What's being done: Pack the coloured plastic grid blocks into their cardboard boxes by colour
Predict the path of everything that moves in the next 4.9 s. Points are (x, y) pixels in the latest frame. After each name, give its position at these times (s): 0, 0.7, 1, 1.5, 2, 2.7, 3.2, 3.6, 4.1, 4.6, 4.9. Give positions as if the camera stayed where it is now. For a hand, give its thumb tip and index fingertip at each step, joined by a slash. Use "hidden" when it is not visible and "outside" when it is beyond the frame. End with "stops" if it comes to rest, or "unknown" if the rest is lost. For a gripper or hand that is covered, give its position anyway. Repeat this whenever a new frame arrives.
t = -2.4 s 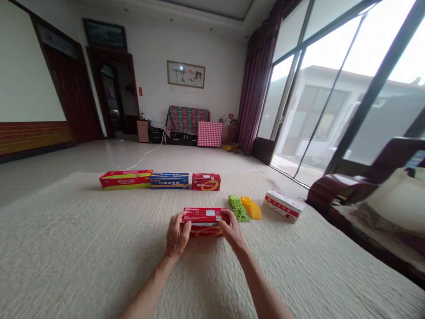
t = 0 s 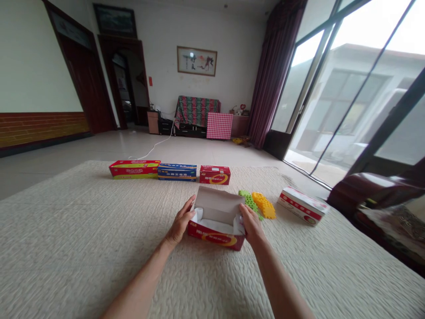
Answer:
red cardboard box: (216, 226) (212, 224) (211, 211) (208, 202) (209, 206) (209, 210) (209, 209) (209, 209) (210, 208) stops
green square grid block: hidden hidden hidden hidden hidden hidden hidden hidden (251, 211) (257, 209) (225, 193)
left hand: (194, 210)/(195, 196) (189, 209)/(190, 201) (190, 205)/(191, 198) (187, 191)/(189, 188) (191, 194)/(192, 190) stops

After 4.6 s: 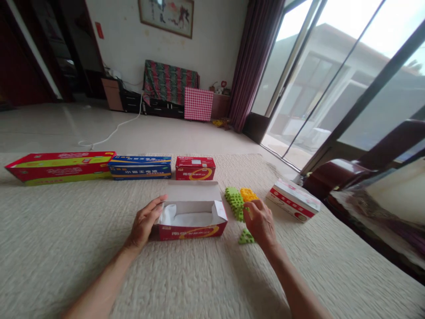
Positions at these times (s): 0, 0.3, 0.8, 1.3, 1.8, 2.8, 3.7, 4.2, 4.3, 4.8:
green square grid block: (249, 213) (211, 203) (183, 220) (180, 220) stops
green square grid block: hidden hidden (235, 210) (235, 210) (237, 211) (240, 213) (236, 230) (203, 208) (201, 212) (202, 220)
right hand: (246, 209)/(243, 206) (216, 196)/(212, 196) (189, 209)/(189, 215) (183, 209)/(185, 218) (207, 199)/(203, 204) (247, 210)/(243, 208) (238, 237)/(232, 228) (207, 217)/(200, 201) (202, 219)/(197, 205) (208, 218)/(201, 207)

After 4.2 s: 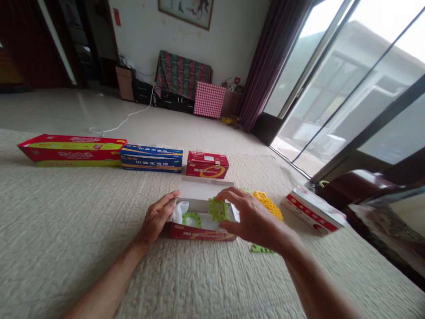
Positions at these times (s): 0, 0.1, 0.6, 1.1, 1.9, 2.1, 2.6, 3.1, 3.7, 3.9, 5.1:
green square grid block: (219, 210) (216, 214) (215, 222) (215, 222) (215, 222) (215, 222) hidden hidden hidden hidden hidden
green square grid block: hidden hidden hidden (253, 212) (251, 211) (252, 206) (216, 216) (216, 221) stops
green square grid block: hidden hidden hidden hidden hidden hidden hidden hidden (250, 209) (251, 209) (193, 216)
right hand: (225, 221)/(219, 202) (219, 223)/(213, 206) (224, 222)/(218, 208) (262, 206)/(255, 203) (258, 210)/(254, 206) (262, 200)/(259, 199) (219, 208)/(216, 206) (227, 206)/(224, 205) (257, 206)/(252, 201) (256, 206)/(252, 202) (198, 209)/(201, 211)

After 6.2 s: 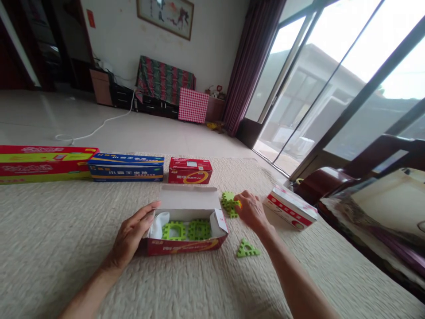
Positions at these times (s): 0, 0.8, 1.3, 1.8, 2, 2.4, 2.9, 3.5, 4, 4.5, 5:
green square grid block: (232, 206) (198, 216) (198, 226) (198, 229) stops
green square grid block: hidden hidden hidden (231, 204) (231, 204) (231, 206) (235, 225) (236, 207) (175, 227) (174, 229) (174, 232)
right hand: (238, 204)/(234, 201) (206, 207)/(202, 205) (202, 217)/(199, 216) (243, 196)/(240, 197) (244, 200)/(239, 199) (239, 205)/(234, 200) (240, 222)/(235, 220) (240, 218)/(237, 210) (187, 232)/(180, 221) (182, 233)/(176, 225) (216, 200)/(211, 203)

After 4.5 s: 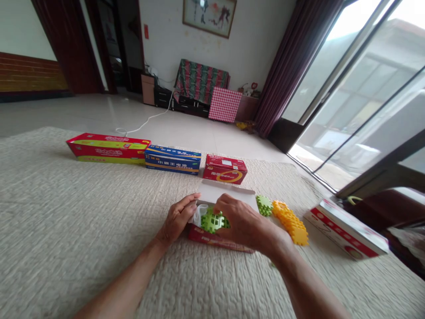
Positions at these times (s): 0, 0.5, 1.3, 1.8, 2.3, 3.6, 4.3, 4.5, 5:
green solid square block: (264, 206) (264, 206) (264, 206) (263, 206) (240, 222) (237, 228) stops
green square grid block: hidden hidden hidden hidden (268, 205) (262, 209) (215, 219) (213, 218) (214, 223)
right hand: (222, 227)/(217, 218) (259, 203)/(252, 204) (269, 211)/(262, 201) (264, 217)/(256, 202) (245, 234)/(238, 219) (267, 213)/(262, 207) (223, 230)/(220, 217) (217, 226)/(215, 213) (278, 204)/(267, 195)

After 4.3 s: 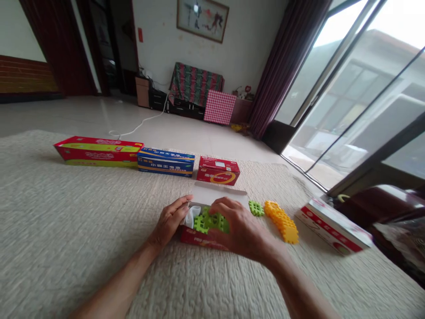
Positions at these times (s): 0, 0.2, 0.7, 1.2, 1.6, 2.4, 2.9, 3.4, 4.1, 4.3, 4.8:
green square grid block: (256, 208) (256, 208) (256, 208) (255, 208) (256, 195) (229, 229) stops
green square grid block: hidden hidden hidden hidden (257, 209) (257, 209) (253, 209) (263, 200) (206, 220) stops
right hand: (214, 230)/(211, 218) (208, 227)/(206, 214) (269, 204)/(259, 194) (260, 213)/(253, 206) (257, 204)/(253, 193) (258, 211)/(251, 201) (263, 216)/(249, 203) (266, 208)/(258, 196) (214, 230)/(207, 212) (235, 209)/(229, 196) (262, 216)/(248, 204)

